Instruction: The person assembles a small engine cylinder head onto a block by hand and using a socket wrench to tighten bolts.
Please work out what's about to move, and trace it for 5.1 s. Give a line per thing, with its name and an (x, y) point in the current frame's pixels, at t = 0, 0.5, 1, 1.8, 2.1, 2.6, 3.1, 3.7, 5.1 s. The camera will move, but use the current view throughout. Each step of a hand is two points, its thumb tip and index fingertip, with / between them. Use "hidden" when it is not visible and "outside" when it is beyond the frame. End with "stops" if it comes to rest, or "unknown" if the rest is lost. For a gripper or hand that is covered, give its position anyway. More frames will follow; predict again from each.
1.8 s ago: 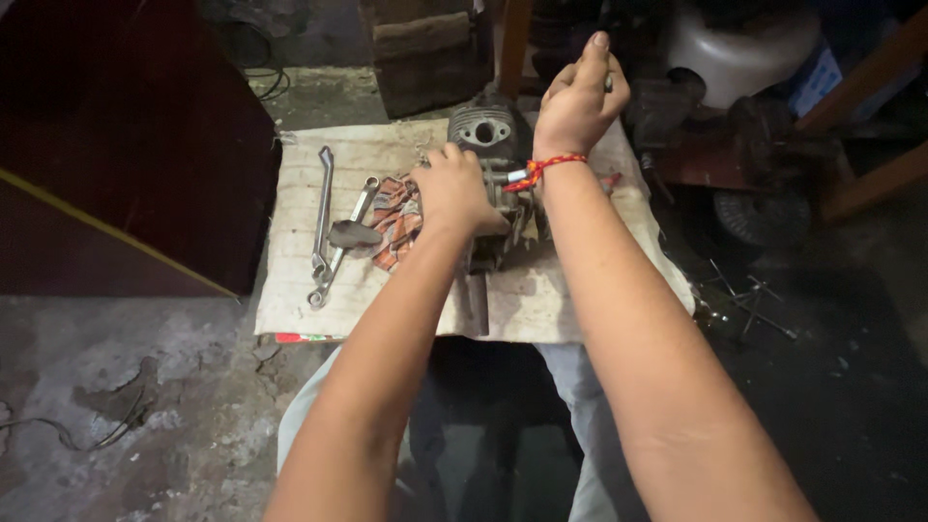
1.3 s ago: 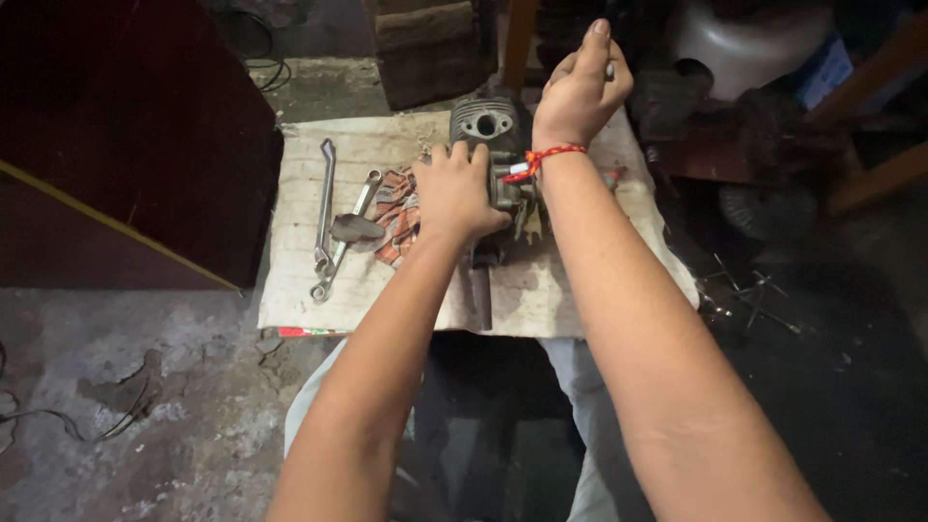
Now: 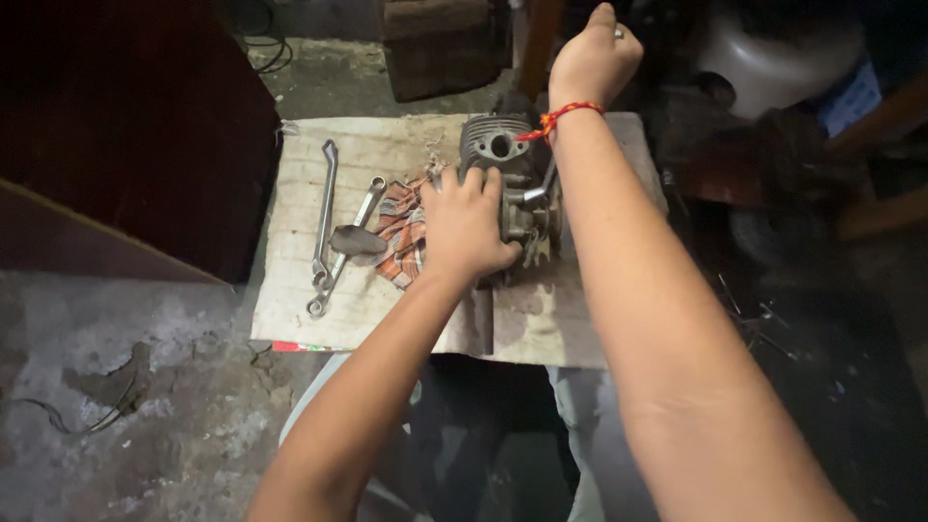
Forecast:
long offset ring wrench: (551, 168) (551, 162) (553, 128) (567, 99) (560, 129) (607, 160) (623, 162) (616, 163) (592, 309)
small engine with finned cylinder: (500, 196) (501, 191) (501, 184) (504, 200) (506, 209) (515, 207) (524, 212) (501, 206) (503, 208)
left hand: (510, 248)/(489, 170) (511, 248)/(488, 167) (510, 246)/(489, 167) (530, 254)/(493, 174) (535, 257)/(493, 176) (541, 255)/(510, 176) (546, 263)/(537, 194) (516, 254)/(500, 184) (514, 252)/(503, 184)
right hand: (611, 2)/(584, 46) (595, 3)/(575, 27) (574, 28)/(564, 43) (554, 81)/(555, 100) (543, 133)/(545, 137) (589, 157)/(593, 149) (610, 160)/(610, 150) (595, 155)/(594, 142) (605, 184)/(605, 173)

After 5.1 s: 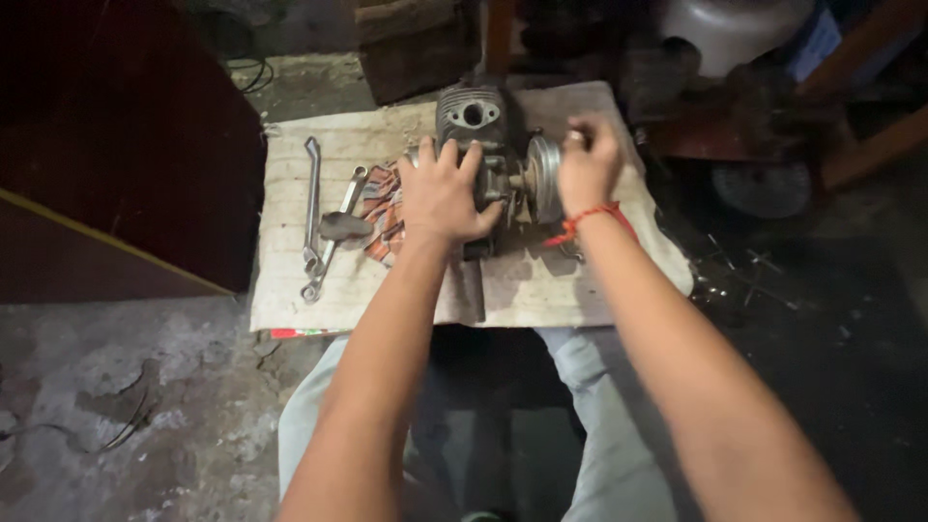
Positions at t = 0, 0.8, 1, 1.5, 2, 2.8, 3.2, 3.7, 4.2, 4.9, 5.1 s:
left hand: (494, 205)/(475, 141) (518, 206)/(472, 154) (512, 206)/(472, 155) (505, 200)/(473, 144) (509, 202)/(479, 142) (510, 205)/(500, 140) (510, 204)/(498, 143) (507, 205)/(496, 144) (505, 205)/(492, 144) stops
right hand: (575, 133)/(574, 123) (545, 132)/(538, 127) (543, 130)/(537, 125) (539, 137)/(529, 128) (526, 190)/(525, 176) (524, 195)/(517, 176) (519, 189)/(515, 176) (518, 192)/(506, 172) (516, 193)/(504, 178) (510, 194)/(504, 175) (509, 194)/(503, 169)

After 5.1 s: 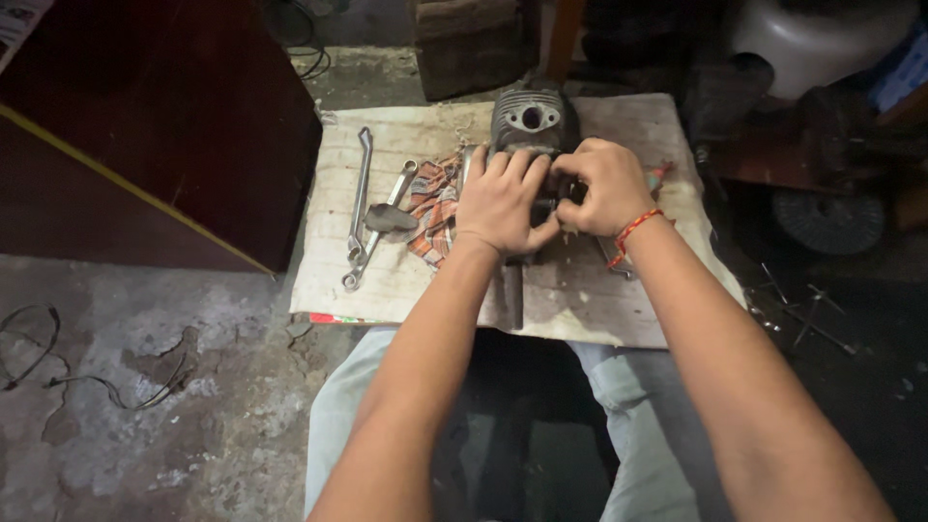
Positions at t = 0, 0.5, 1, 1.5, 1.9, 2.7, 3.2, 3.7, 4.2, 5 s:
right hand: (562, 206)/(557, 181) (564, 212)/(557, 185) (566, 208)/(561, 188) (565, 200)/(560, 184) (565, 188)/(560, 170) (567, 210)/(561, 166) (564, 207)/(564, 164) (566, 179)/(565, 164) (562, 184)/(564, 167) (562, 192)/(565, 164)

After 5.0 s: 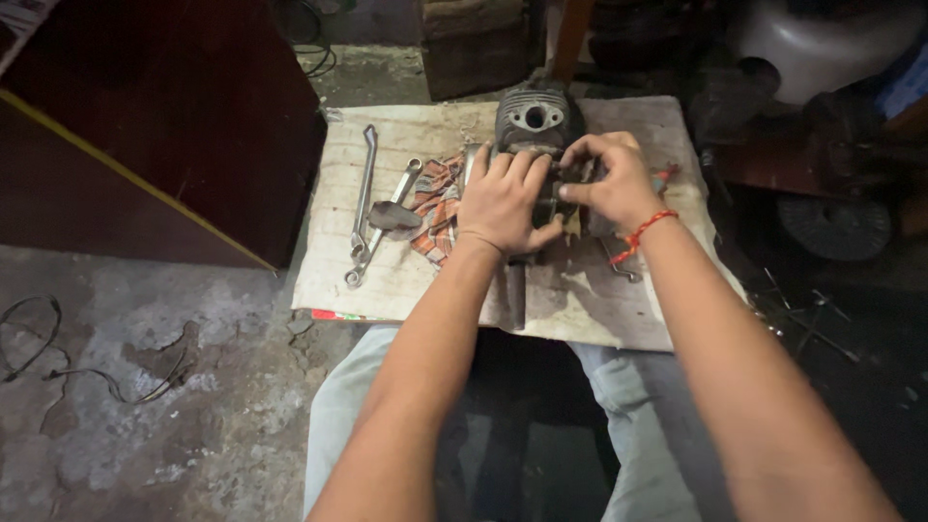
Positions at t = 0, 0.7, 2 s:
right hand: (565, 193)/(569, 165) (567, 187)/(563, 171) (567, 209)/(567, 190)

